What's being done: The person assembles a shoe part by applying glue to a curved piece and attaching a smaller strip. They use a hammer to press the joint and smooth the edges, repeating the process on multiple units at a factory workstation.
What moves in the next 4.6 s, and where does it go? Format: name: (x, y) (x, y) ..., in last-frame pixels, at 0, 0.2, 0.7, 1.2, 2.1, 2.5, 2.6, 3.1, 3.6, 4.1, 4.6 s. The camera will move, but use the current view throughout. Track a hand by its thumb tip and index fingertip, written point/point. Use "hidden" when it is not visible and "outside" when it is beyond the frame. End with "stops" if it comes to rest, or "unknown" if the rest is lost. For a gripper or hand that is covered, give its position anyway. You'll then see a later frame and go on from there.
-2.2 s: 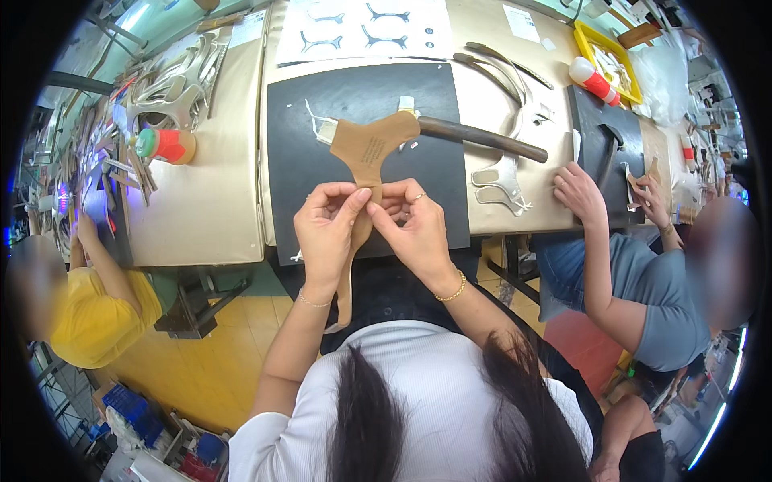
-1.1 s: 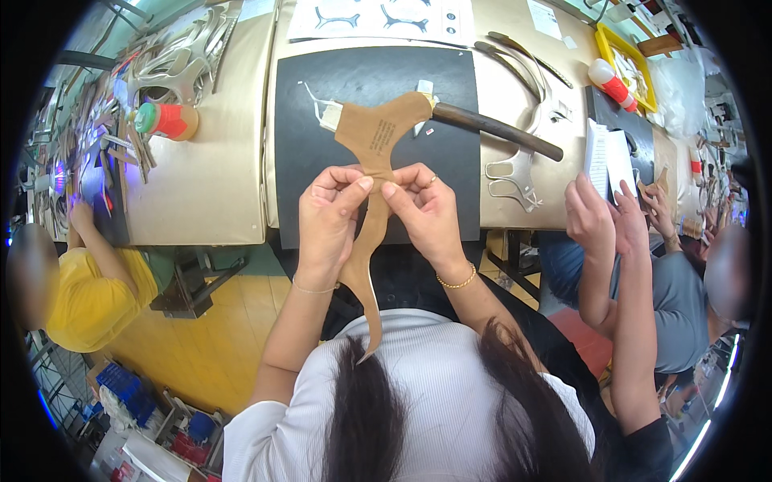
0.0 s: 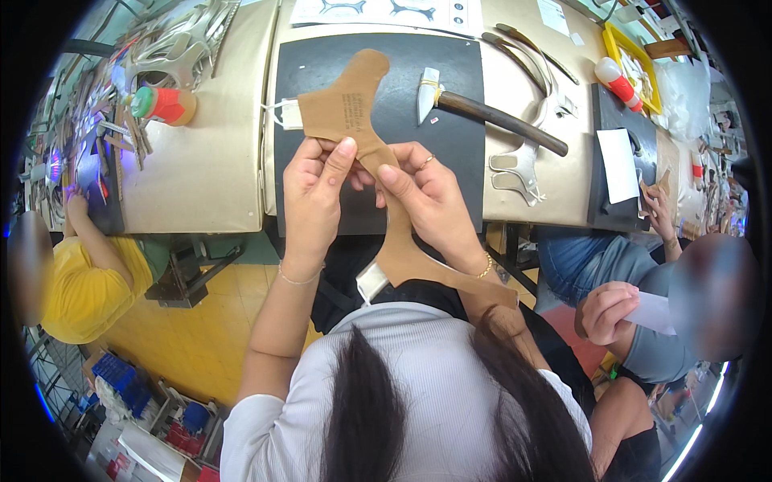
tan and silver curved shoe upper: (379, 161) (383, 156) (388, 179) (325, 149) (346, 177) (355, 181) (361, 174) (376, 194) (387, 181) (397, 182) (396, 186)
left hand: (345, 138)/(354, 141) (347, 135)/(355, 145) (371, 175)/(386, 159) (320, 159)/(318, 131) (330, 179)/(351, 176) (339, 183)/(354, 178) (342, 175)/(340, 158) (390, 202)/(389, 205) (249, 158)/(250, 142) (392, 182)/(392, 165) (391, 189)/(389, 185)
right hand: (380, 168)/(370, 161) (393, 160)/(378, 154) (410, 150)/(389, 144) (400, 219)/(426, 196) (387, 182)/(379, 152) (377, 177)/(375, 162) (382, 172)/(383, 161) (400, 174)/(384, 148) (413, 177)/(411, 166) (410, 179)/(404, 165) (413, 183)/(414, 177)

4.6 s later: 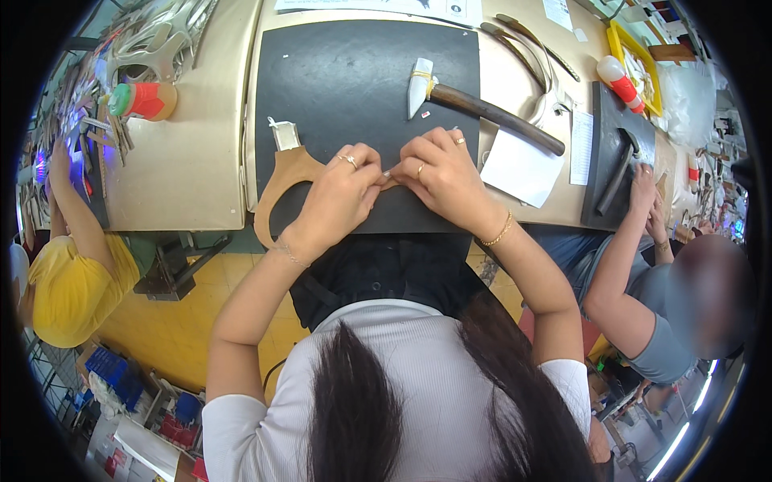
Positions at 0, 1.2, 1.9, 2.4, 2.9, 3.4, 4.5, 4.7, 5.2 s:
tan and silver curved shoe upper: (384, 182) (383, 180) (372, 180) (369, 181) (370, 179) (370, 178) (359, 188) (357, 182) (370, 179)
left hand: (378, 184)/(376, 181) (373, 181)/(377, 178) (372, 205)/(382, 186) (369, 210)/(385, 187) (372, 211)/(386, 184) (373, 214)/(387, 183) (365, 224)/(380, 193) (364, 222)/(381, 190) (372, 216)/(387, 187)
right hand: (402, 179)/(403, 172) (394, 176)/(400, 170) (388, 176)/(399, 171) (388, 171)/(400, 170) (392, 172)/(399, 166) (395, 170)/(402, 164) (379, 189)/(393, 170) (383, 185)/(396, 163) (401, 165)/(404, 149)

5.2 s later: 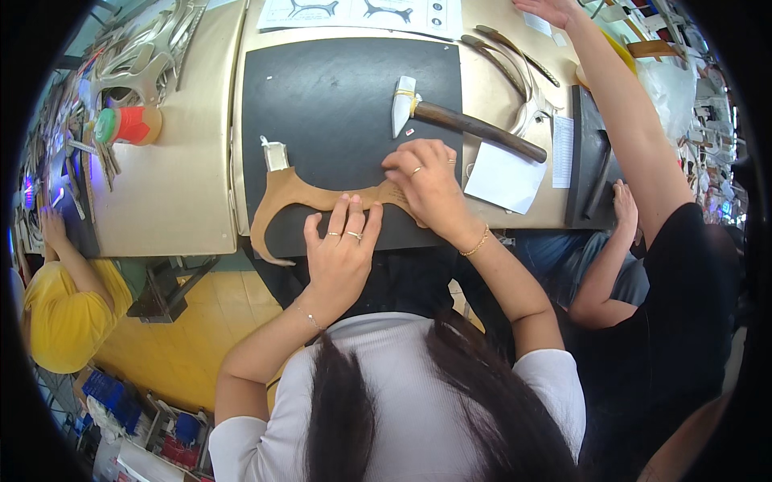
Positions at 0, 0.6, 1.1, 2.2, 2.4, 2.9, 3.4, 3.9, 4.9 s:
tan and silver curved shoe upper: (357, 198) (358, 196) (357, 196) (355, 196) (354, 195) (357, 199) (364, 225) (364, 236) (362, 252)
left hand: (361, 233)/(375, 205) (364, 231)/(376, 196) (365, 242)/(374, 205) (369, 233)/(371, 200) (365, 234)/(369, 195) (368, 249)/(370, 208) (359, 233)/(366, 200) (363, 237)/(360, 226) (356, 247)/(357, 239)
right hand: (387, 181)/(389, 166) (394, 191)/(394, 173) (390, 198)/(392, 175) (406, 217)/(384, 194) (407, 218)/(389, 194) (392, 198)/(387, 187) (406, 240)/(395, 235) (384, 261)/(391, 234) (394, 265)/(391, 257)

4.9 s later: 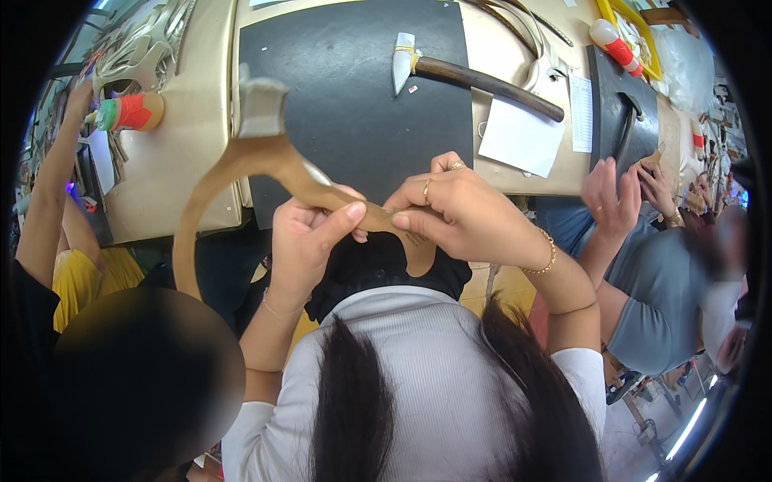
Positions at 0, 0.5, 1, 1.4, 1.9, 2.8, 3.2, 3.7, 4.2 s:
tan and silver curved shoe upper: (364, 214) (369, 208) (378, 215) (381, 209) (375, 200) (378, 195) stops
left hand: (358, 209)/(359, 201) (372, 206)/(370, 194) (380, 203)/(379, 198) (383, 204)/(384, 200) (383, 202)/(384, 197) (391, 195)/(388, 194) (389, 191)/(387, 188) stops
right hand: (398, 227)/(396, 220) (384, 233)/(394, 214) (398, 231)/(400, 232) (397, 224)/(405, 220) (398, 219)/(405, 218) (393, 229)/(408, 211) (400, 203)/(408, 209) (402, 205)/(408, 211) (392, 217)/(405, 211)

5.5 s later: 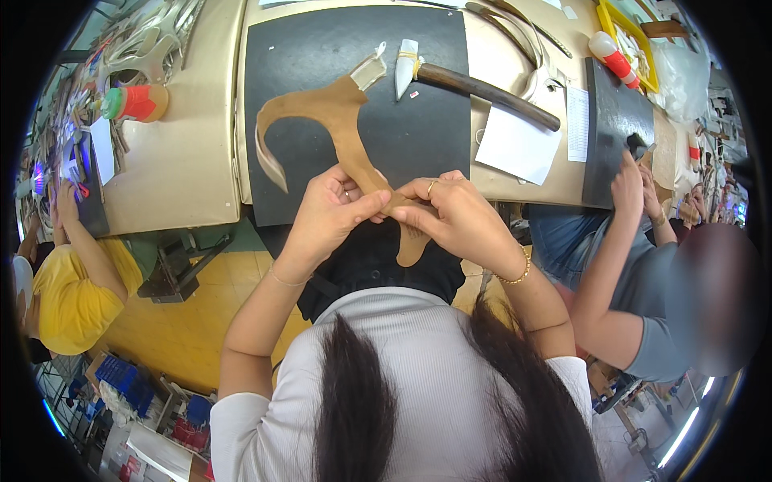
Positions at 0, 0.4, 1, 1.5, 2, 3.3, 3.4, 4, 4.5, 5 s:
tan and silver curved shoe upper: (375, 188) (379, 192) (367, 189) (369, 180) (344, 144) (333, 126) (335, 128) (304, 138) stops
hammer with dark wooden handle: (472, 87) (472, 87) (472, 87) (472, 87) (472, 87) (391, 147) (404, 137) (415, 103) (437, 126) (437, 126)
white paper slip: (517, 145) (517, 145) (517, 145) (517, 145) (517, 145) (517, 145) (517, 145) (517, 145) (517, 145) (504, 217)
left hand: (387, 193)/(382, 179) (389, 198)/(385, 181) (374, 201)/(365, 177) (360, 190)/(350, 174) (355, 156)/(346, 127) (332, 117)/(316, 118) (330, 119)/(315, 120) (306, 129)/(287, 133) (376, 124)/(353, 125) (465, 114)/(460, 101)
right hand: (398, 208)/(402, 206) (404, 212)/(405, 207) (422, 207)/(419, 196) (429, 190)/(430, 179) (437, 107)/(440, 81) (409, 164)/(368, 120) (402, 158)/(365, 110) (440, 110)/(436, 81) (493, 139)/(490, 133) (492, 164)/(514, 142)

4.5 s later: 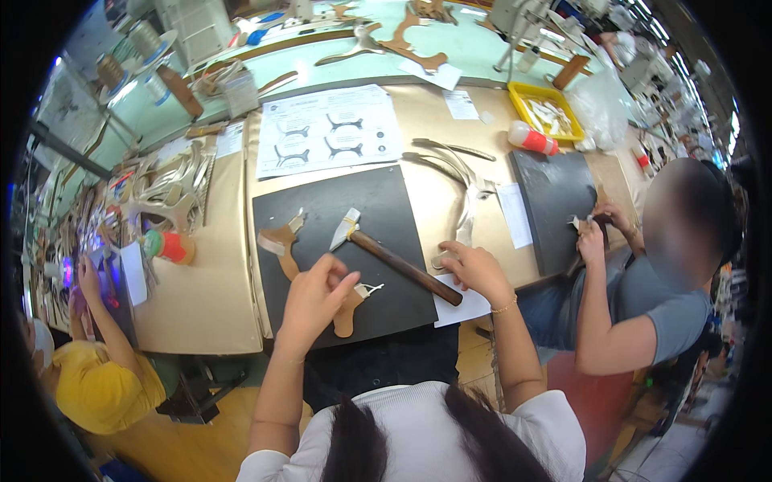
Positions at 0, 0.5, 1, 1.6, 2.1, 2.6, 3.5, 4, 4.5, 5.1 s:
white paper slip: (462, 304) (461, 317) (464, 375) (465, 400) stops
left hand: (355, 276)/(340, 279) (423, 248)/(418, 238) (436, 249)/(432, 235) (418, 242)/(414, 232) (413, 250)/(409, 243) (414, 257)/(417, 239) (340, 342)/(310, 320) (377, 402)/(362, 389) (357, 450)/(351, 436) (377, 451)/(378, 426)
right hand: (449, 261)/(447, 256) (455, 280)/(467, 256) (469, 282)/(491, 266) (455, 270)/(476, 257) (452, 278)/(472, 269) (455, 283)/(472, 273) (461, 271)/(474, 261) (472, 388)/(474, 372) (447, 459)/(445, 456) (444, 433)/(439, 435)

